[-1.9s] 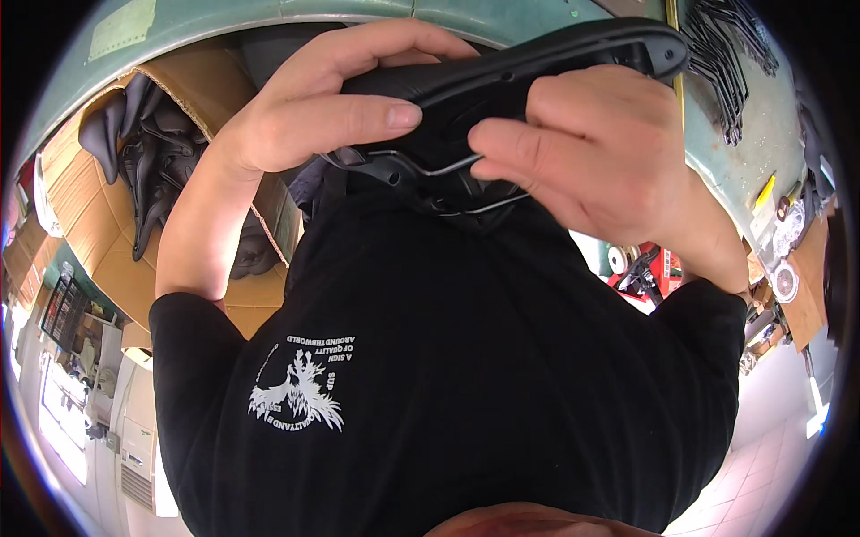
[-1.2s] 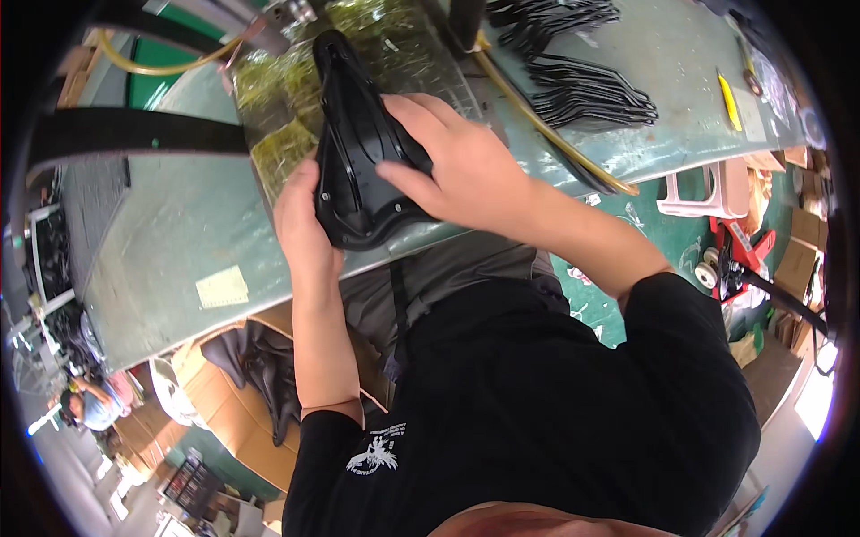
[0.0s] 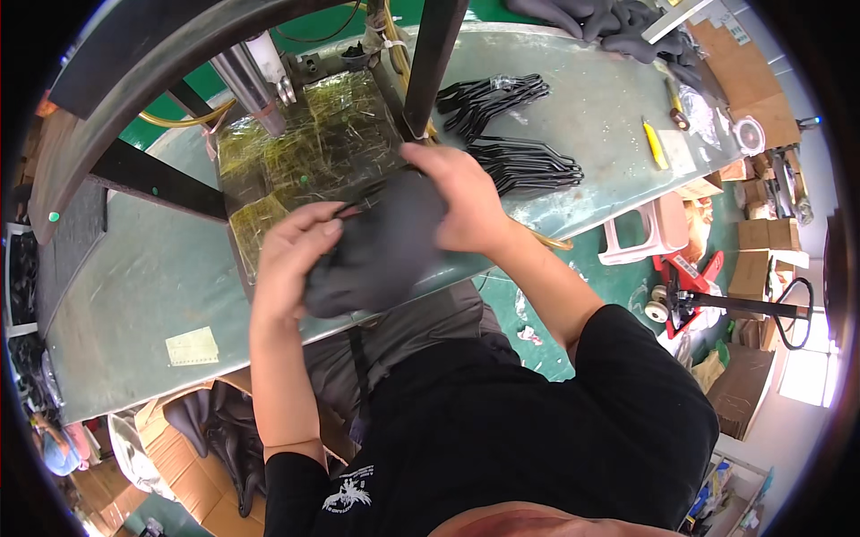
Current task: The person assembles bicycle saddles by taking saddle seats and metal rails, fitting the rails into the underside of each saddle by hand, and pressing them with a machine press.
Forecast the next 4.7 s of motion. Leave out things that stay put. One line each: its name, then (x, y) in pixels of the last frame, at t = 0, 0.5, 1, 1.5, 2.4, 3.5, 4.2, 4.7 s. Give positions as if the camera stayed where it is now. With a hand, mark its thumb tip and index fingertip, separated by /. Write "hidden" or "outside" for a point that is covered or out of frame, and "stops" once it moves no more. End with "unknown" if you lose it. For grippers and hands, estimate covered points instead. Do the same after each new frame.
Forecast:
black bicycle saddle: hidden hidden (184, 421) (192, 401) (219, 454) (378, 367) (370, 366) (400, 319)
black metal saddle rail: hidden hidden hidden hidden hidden (413, 351) (398, 377) (407, 380)
left hand: (329, 225)/(331, 200) (311, 345)/(310, 298) (225, 443)/(228, 439) (172, 407)/(182, 412) (245, 480)/(209, 448) (354, 379)/(370, 314) (367, 375)/(386, 320) (365, 373)/(376, 322)
right hand: (419, 205)/(403, 149) (555, 17)/(542, 19) (568, 118)/(546, 91) (588, 167)/(576, 132) (542, 151)/(520, 126) (423, 343)/(414, 336) (410, 369)/(407, 364) (399, 369)/(399, 359)

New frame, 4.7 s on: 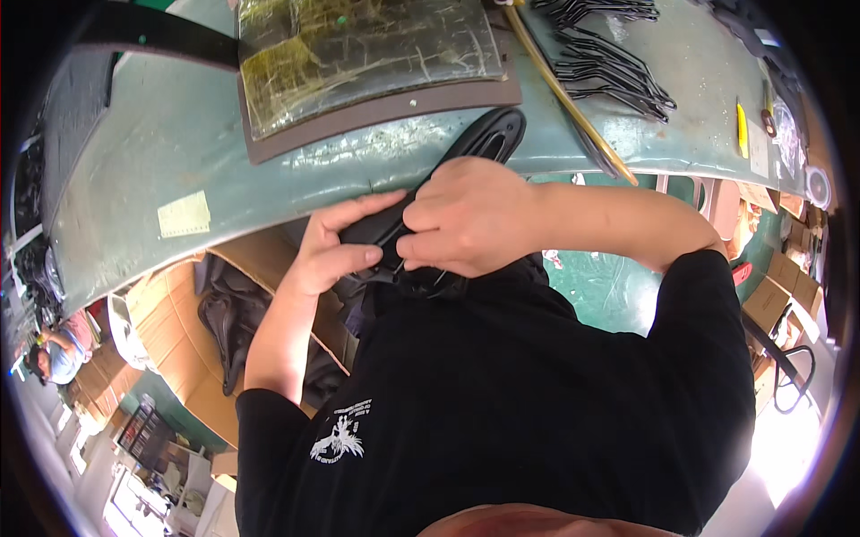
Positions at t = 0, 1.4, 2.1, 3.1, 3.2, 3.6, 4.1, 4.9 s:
black bicycle saddle: (437, 201) (370, 45) outside (673, 26) outside hidden hidden hidden
black metal saddle rail: (423, 279) (365, 48) outside hidden hidden hidden hidden hidden
black bicycle saddle: hidden hidden hidden hidden hidden hidden (226, 310) (196, 280)
left hand: (374, 260)/(400, 198) (303, 59)/(321, 43) (330, 4)/(316, 19) (305, 164)/(346, 119) (224, 255)/(243, 206) (222, 310)/(228, 306) (243, 300)/(239, 304) (218, 324)/(192, 312)
right hand: (417, 263)/(419, 251) (398, 61)/outside outside (591, 38)/(597, 20) (666, 17)/(660, 24) unknown

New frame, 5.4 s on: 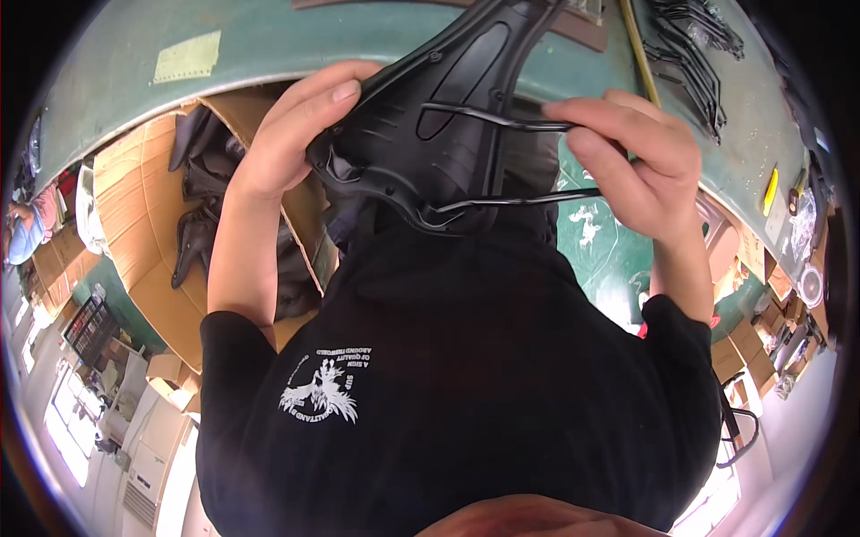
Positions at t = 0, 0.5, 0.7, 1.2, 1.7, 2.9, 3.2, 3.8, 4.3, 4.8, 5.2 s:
black bicycle saddle: (430, 121) (437, 149) (450, 151) (451, 145) (433, 97) (322, 17) outside outside outside (740, 104) hidden
black metal saddle rail: (537, 128) (496, 148) (482, 175) (461, 167) (445, 97) outside outside hidden outside hidden hidden
left hand: (343, 81)/(381, 71) (356, 118)/(404, 93) (382, 129)/(422, 107) (410, 137)/(437, 112) (364, 101)/(383, 52) (214, 42)/(262, 7) outside outside outside outside outside
right hand: (564, 145)/(561, 100) (524, 150)/(506, 122) (508, 179)/(493, 146) (481, 174)/(475, 143) (472, 76)/(463, 37) (494, 26)/outside outside unknown

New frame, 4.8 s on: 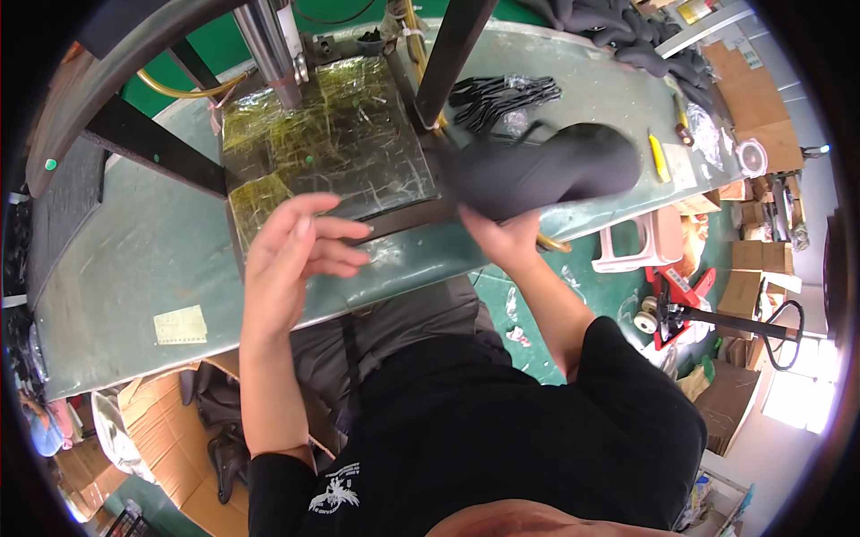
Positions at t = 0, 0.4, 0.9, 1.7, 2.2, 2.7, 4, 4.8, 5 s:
black bicycle saddle: hidden hidden (240, 380) (239, 375) (170, 401) (312, 259) (373, 348) (369, 353) (365, 353)
black metal saddle rail: hidden hidden hidden hidden hidden (527, 152) (413, 325) (387, 357) (387, 362)
left hand: (323, 229)/(335, 206) (249, 289)/(256, 273) (248, 407)/(244, 414) (262, 384)/(255, 385) (215, 394)/(203, 409) (293, 338)/(285, 308) (333, 365)/(337, 317) (338, 370)/(354, 324) (343, 371)/(356, 324)
right hand: (458, 210)/(477, 165) (555, 43)/(554, 40) (573, 149)/(566, 113) (588, 172)/(579, 139) (584, 154)/(567, 135) (574, 177)/(557, 157) (422, 326)/(413, 310) (398, 360)/(384, 341) (400, 359)/(390, 341)

